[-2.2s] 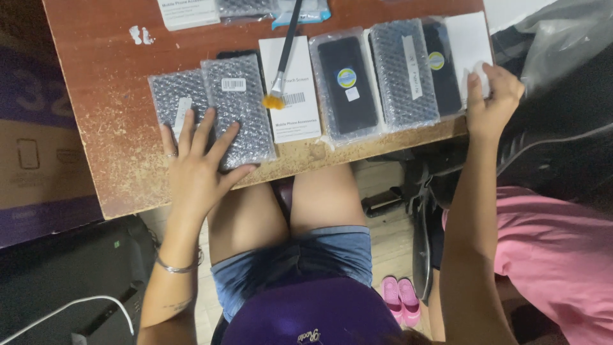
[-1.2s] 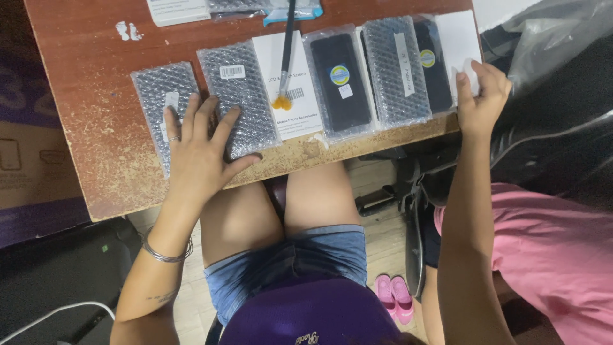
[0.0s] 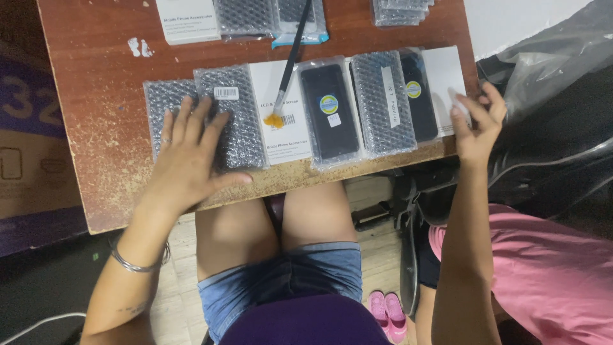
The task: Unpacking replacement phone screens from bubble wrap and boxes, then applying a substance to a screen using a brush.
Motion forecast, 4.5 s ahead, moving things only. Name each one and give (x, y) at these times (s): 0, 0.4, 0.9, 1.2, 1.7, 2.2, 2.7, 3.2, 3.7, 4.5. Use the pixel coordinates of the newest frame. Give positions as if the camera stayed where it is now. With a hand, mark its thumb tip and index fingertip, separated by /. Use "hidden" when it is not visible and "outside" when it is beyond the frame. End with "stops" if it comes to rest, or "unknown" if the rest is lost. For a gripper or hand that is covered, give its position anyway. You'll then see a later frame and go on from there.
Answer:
white LCD screen box: (189, 17) outside outside outside outside outside outside outside outside outside
bubble-wrapped screen with white labels: (172, 127) (157, 138) stops
left hand: (251, 181)/(227, 112) (204, 30)/outside outside outside outside outside outside outside outside outside
right hand: (454, 109)/(460, 97) (489, 99)/(487, 94) (350, 52)/outside (222, 44)/outside (204, 70)/outside (196, 38)/outside (178, 37)/outside (202, 31)/outside (187, 12)/outside outside

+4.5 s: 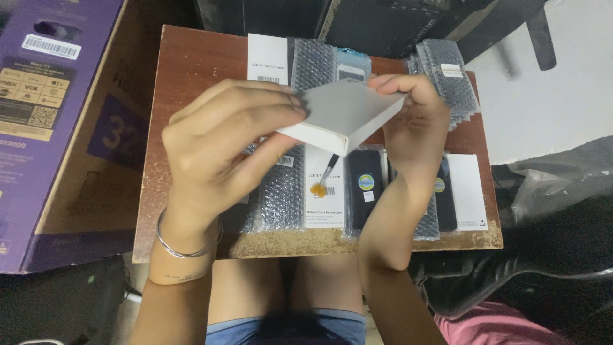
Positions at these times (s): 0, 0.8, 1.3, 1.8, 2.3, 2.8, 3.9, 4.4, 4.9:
white LCD screen box: (343, 113) (342, 117) (338, 103) (314, 94) (315, 81) (320, 77) (310, 69) (305, 62) (290, 68)
left hand: (302, 131)/(302, 117) (305, 174)/(313, 180) (280, 121)/(280, 115) (237, 84)/(239, 69) (243, 61)/(232, 56) (238, 63)/(238, 67) (235, 49)/(224, 49) (223, 36)/(211, 53) (217, 54)/(208, 29)
right hand: (372, 99)/(381, 93) (379, 85)/(397, 97) (377, 103)/(392, 90) (361, 106)/(379, 87) (366, 94)/(384, 80) (372, 91)/(397, 72) (357, 84)/(383, 73) (355, 79)/(379, 68) (357, 78)/(370, 88)

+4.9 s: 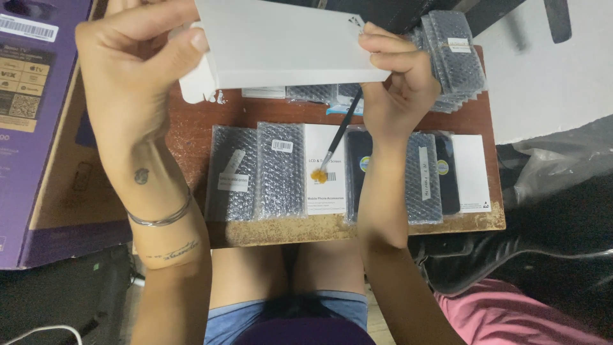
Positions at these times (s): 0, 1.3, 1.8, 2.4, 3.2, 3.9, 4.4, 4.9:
white LCD screen box: (287, 46) (331, 90) (346, 69) (421, 32) (288, 116) stops
cracked phone screen: hidden hidden (224, 94) (135, 57) (273, 56) (253, 137) (245, 172) (302, 280)
clear bubble wrap sleeve: hidden (312, 129) (230, 90) (136, 56) (276, 57) (454, 102) (404, 131) (407, 134)
black brush with yellow bristles: (348, 115) (348, 115) (348, 115) (348, 115) (348, 115) (348, 115) (348, 115) (382, 173)
left hand: (207, 30)/(195, 1) (293, 183)/(283, 139) (268, 126)/(236, 89) outside (131, 6)/(181, 24) (113, 100)/(118, 102) (168, 160)/(199, 134) (272, 249)/(302, 240)
right hand: (361, 56)/(376, 67) (358, 51)/(366, 53) (390, 76)/(419, 43) (483, 42)/(469, 23) (371, 77)/(381, 98) (504, 111)/(491, 124) (424, 133)/(438, 129) (339, 148)/(356, 166)

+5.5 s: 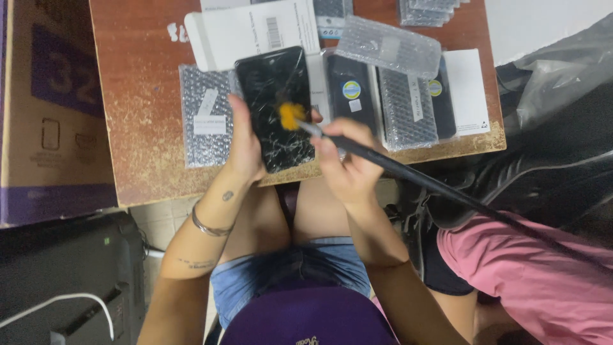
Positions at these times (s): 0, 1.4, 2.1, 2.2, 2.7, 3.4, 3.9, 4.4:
cracked phone screen: (276, 110) (293, 85) (288, 80) (287, 77) (289, 81) (280, 68) (277, 64) (289, 74)
black brush with yellow bristles: (421, 180) (379, 114) (393, 109) (402, 109) (431, 107) (383, 144) (370, 155) (361, 74)
left hand: (236, 100)/(295, 86) (262, 56)/(283, 63) (258, 46)/(318, 80) (255, 48)/(313, 74) (260, 50)/(318, 81) (243, 44)/(310, 67) (241, 42)/(307, 70) (261, 45)/(318, 69)
right hand: (327, 138)/(328, 128) (297, 80)/(307, 94) (303, 78)/(311, 94) (326, 61)/(326, 78) (344, 46)/(348, 67) (313, 87)/(319, 103) (277, 122)/(292, 130) (295, 78)/(298, 85)

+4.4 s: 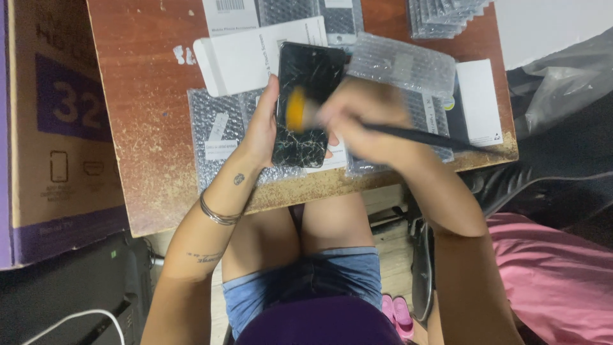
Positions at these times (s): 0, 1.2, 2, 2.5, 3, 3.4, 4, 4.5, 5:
cracked phone screen: (306, 103) (298, 110) (283, 100) (318, 97) (311, 74) (278, 55) outside outside outside
black brush with yellow bristles: (402, 133) (422, 150) (409, 179) (446, 139) (500, 166) (471, 136) (402, 194) (400, 172) (394, 170)
left hand: (278, 77)/(335, 96) (262, 78)/(297, 84) (243, 69)/(307, 64) (311, 139)/(308, 66) (299, 121)/(291, 48) outside outside outside outside
right hand: (319, 118)/(322, 124) (382, 115)/(376, 99) (367, 138)/(355, 127) (423, 113)/(411, 96) (445, 151)/(416, 140) (405, 68)/(395, 45) (350, 144)/(339, 120) (357, 129)/(349, 104) (356, 131)/(342, 111)

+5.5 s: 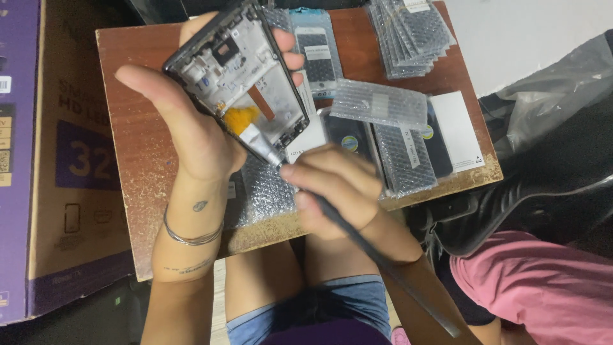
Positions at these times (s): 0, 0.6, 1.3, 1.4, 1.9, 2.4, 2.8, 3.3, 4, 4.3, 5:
cracked phone screen: (239, 86) (243, 82) (264, 92) (269, 91) (241, 83) (163, 60) (123, 55) (135, 63) (78, 64) (77, 74) (189, 68)
black brush with yellow bristles: (340, 222) (352, 217) (374, 204) (380, 203) (374, 195) (377, 187) (373, 177) (381, 170) (380, 158) (371, 173) (351, 167)
left hand: (124, 76)/(237, 25) (136, 61)/(255, 25) (181, 77)/(283, 24) (190, 78)/(289, 23) (135, 75)/(247, 6) (13, 93)/outside outside outside outside outside/(53, 7) (126, 32)/(160, 54)
right hand: (308, 182)/(296, 157) (316, 185)/(304, 167) (337, 177)/(329, 151) (342, 172)/(333, 143) (321, 150)/(306, 119) (316, 142)/(299, 131) (304, 144)/(283, 138) (321, 133)/(302, 115) (323, 123)/(306, 124) (298, 149)/(281, 145) (302, 126)/(293, 103)

